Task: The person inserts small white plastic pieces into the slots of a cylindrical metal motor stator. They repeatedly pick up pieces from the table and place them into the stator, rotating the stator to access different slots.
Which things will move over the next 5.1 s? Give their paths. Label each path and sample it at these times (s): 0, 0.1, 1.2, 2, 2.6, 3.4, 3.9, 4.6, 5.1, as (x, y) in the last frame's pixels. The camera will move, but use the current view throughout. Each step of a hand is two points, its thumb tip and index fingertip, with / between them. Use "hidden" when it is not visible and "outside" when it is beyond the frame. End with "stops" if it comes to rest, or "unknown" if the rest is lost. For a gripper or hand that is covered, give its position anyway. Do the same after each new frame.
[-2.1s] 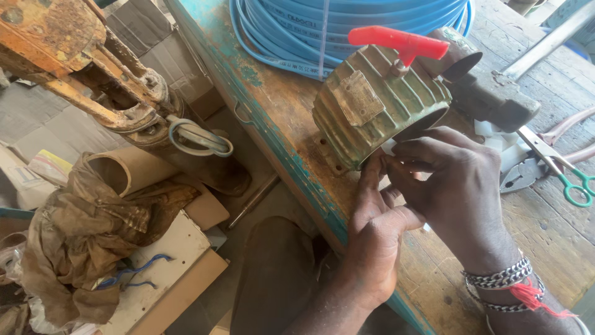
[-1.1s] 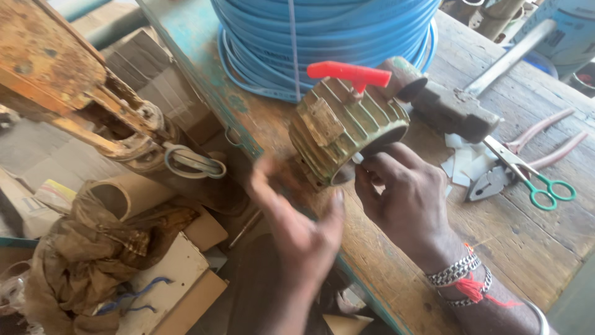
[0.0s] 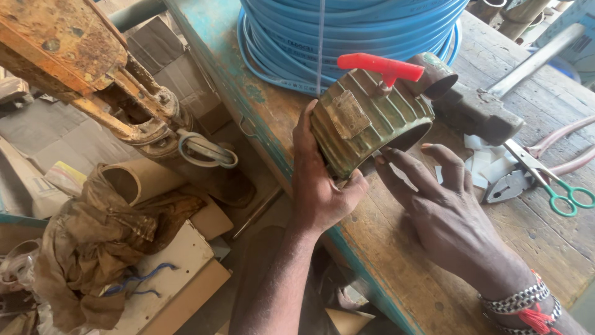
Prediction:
green finned metal motor stator with red handle: (370, 116) (372, 116) (371, 120) (374, 118) (372, 124) stops
small white plastic piece: hidden hidden hidden hidden hidden (451, 176) (384, 214) (365, 247) (380, 235)
left hand: (356, 177)/(316, 101) (355, 174)/(317, 97) (353, 179)/(312, 102) (370, 183)/(320, 84) (350, 192)/(333, 84) (363, 189)/(318, 91) (370, 237)/(368, 219) (343, 252)/(354, 248) (358, 243)/(367, 238)
right hand: (412, 221)/(382, 163) (413, 220)/(380, 161) (409, 218)/(378, 159) (411, 216)/(376, 155) (411, 216)/(382, 161) (445, 179)/(447, 170) (396, 214)/(382, 201) (378, 282)/(368, 254) (373, 254)/(363, 226)

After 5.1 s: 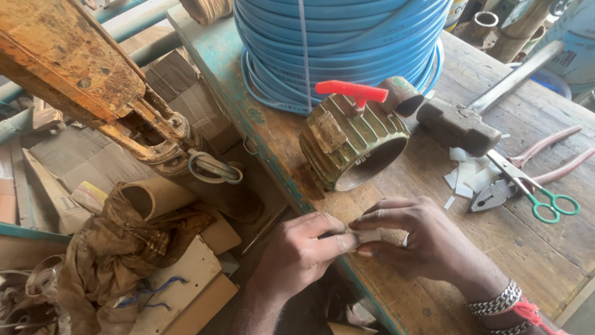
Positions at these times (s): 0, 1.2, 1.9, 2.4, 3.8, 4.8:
small white plastic piece: (368, 236) (360, 175) hidden hidden (358, 164) (362, 162)
left hand: (348, 244)/(356, 239) (363, 214)/(360, 191) (373, 214)/(367, 175) (368, 227)/(361, 175) (369, 247)/(341, 195) (350, 187)/(323, 128)
right hand: (362, 254)/(353, 229) (377, 183)/(380, 176) (366, 168)/(368, 162) (362, 163)/(361, 158) (358, 172)/(365, 171) (373, 215)/(367, 176)

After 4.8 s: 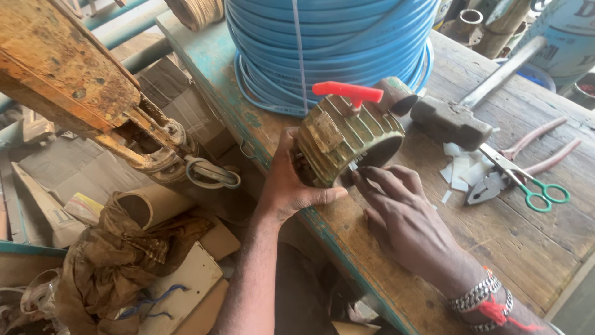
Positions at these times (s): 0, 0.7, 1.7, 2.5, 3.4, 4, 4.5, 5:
small white plastic piece: hidden hidden (454, 178) (419, 205) (425, 205) (406, 224) (387, 244) (384, 255)
left hand: (343, 191)/(313, 133) (341, 195)/(320, 123) (345, 193)/(318, 125) (340, 197)/(306, 127) (339, 197)/(302, 129) (349, 222)/(326, 207) (366, 252)/(388, 243) (363, 257)/(376, 251)
right hand: (367, 217)/(359, 179) (366, 220)/(356, 167) (433, 190)/(435, 174) (416, 223)/(406, 199) (421, 214)/(406, 194) (414, 221)/(417, 217) (391, 257)/(396, 243) (382, 270)/(377, 240)

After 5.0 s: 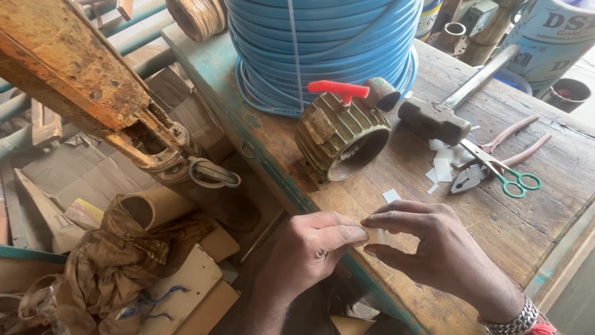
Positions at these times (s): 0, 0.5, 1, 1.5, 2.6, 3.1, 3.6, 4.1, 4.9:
small white plastic piece: (374, 236) (365, 219) (342, 164) hidden (341, 162) stops
left hand: (355, 239)/(365, 232) (355, 221)/(362, 212) (350, 190)/(294, 166) (354, 180)/(294, 131) (346, 172)/(289, 133) (345, 175)/(291, 133) stops
right hand: (372, 251)/(367, 224) (370, 229)/(370, 218) (351, 165)/(352, 158) (350, 167)/(348, 159) (342, 170)/(349, 171) (340, 164)/(340, 157) (340, 166)/(341, 161) (368, 203)/(347, 165) (372, 219)/(343, 164)

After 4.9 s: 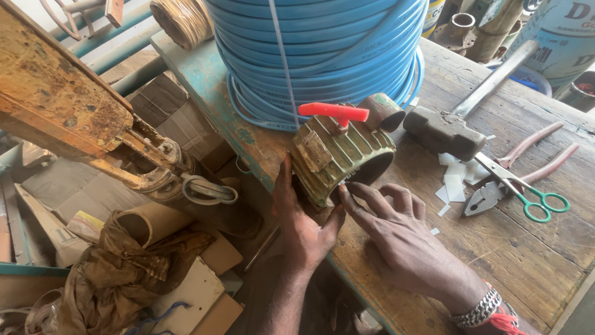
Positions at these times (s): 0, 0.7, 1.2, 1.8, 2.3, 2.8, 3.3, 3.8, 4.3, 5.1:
green finned metal motor stator with red handle: (342, 156) (344, 160) (344, 157) (341, 161) (341, 161) (338, 161) (340, 166) (336, 165) (336, 177) (336, 177)
small white plastic piece: hidden hidden hidden hidden hidden hidden (450, 186) (456, 186) (398, 291) (376, 286)
left hand: (345, 203)/(284, 162) (347, 199)/(287, 161) (350, 199)/(282, 144) (339, 214)/(303, 131) (336, 210)/(309, 142) (335, 214)/(300, 141) (340, 219)/(301, 144) (333, 222)/(286, 148) (383, 288)/(401, 283) (367, 296)/(372, 279)
right hand: (375, 252)/(342, 192) (378, 251)/(342, 189) (378, 248)/(349, 191) (376, 249)/(346, 190) (375, 251)/(341, 187) (372, 243)/(353, 199) (455, 198)/(459, 184) (455, 187)/(455, 178) (416, 282)/(405, 272) (384, 300)/(381, 282)

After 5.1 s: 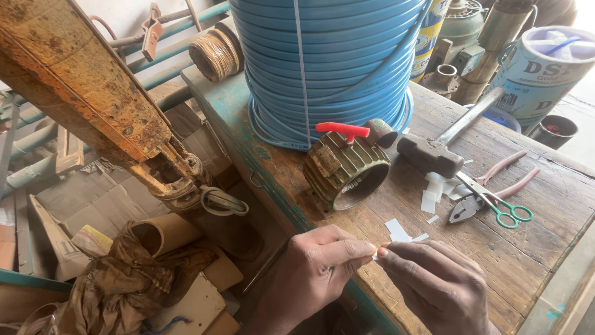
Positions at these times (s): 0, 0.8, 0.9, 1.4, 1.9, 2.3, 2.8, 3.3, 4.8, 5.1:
green finned metal motor stator with red handle: (346, 170) (346, 170) (346, 170) (348, 156) (357, 159) (354, 163) stops
small white plastic piece: (377, 254) (381, 273) (380, 272) (402, 222) (400, 223) (400, 233) (377, 264) (365, 257) (367, 191) (374, 218)
left hand: (370, 258)/(374, 246) (366, 281)/(370, 268) (368, 281)/(372, 269) (356, 171)/(321, 121) (348, 143)/(326, 125) (357, 213)/(359, 212) (355, 264)/(366, 259) (353, 258)/(359, 251) (352, 200)/(369, 198) (369, 217)/(374, 215)
right hand: (382, 269)/(380, 253) (378, 287)/(372, 262) (379, 287)/(374, 262) (400, 230)/(403, 214) (398, 230)/(404, 212) (397, 237)/(398, 223) (378, 283)/(374, 258) (379, 275)/(374, 252) (370, 205)/(368, 184) (381, 236)/(376, 215)

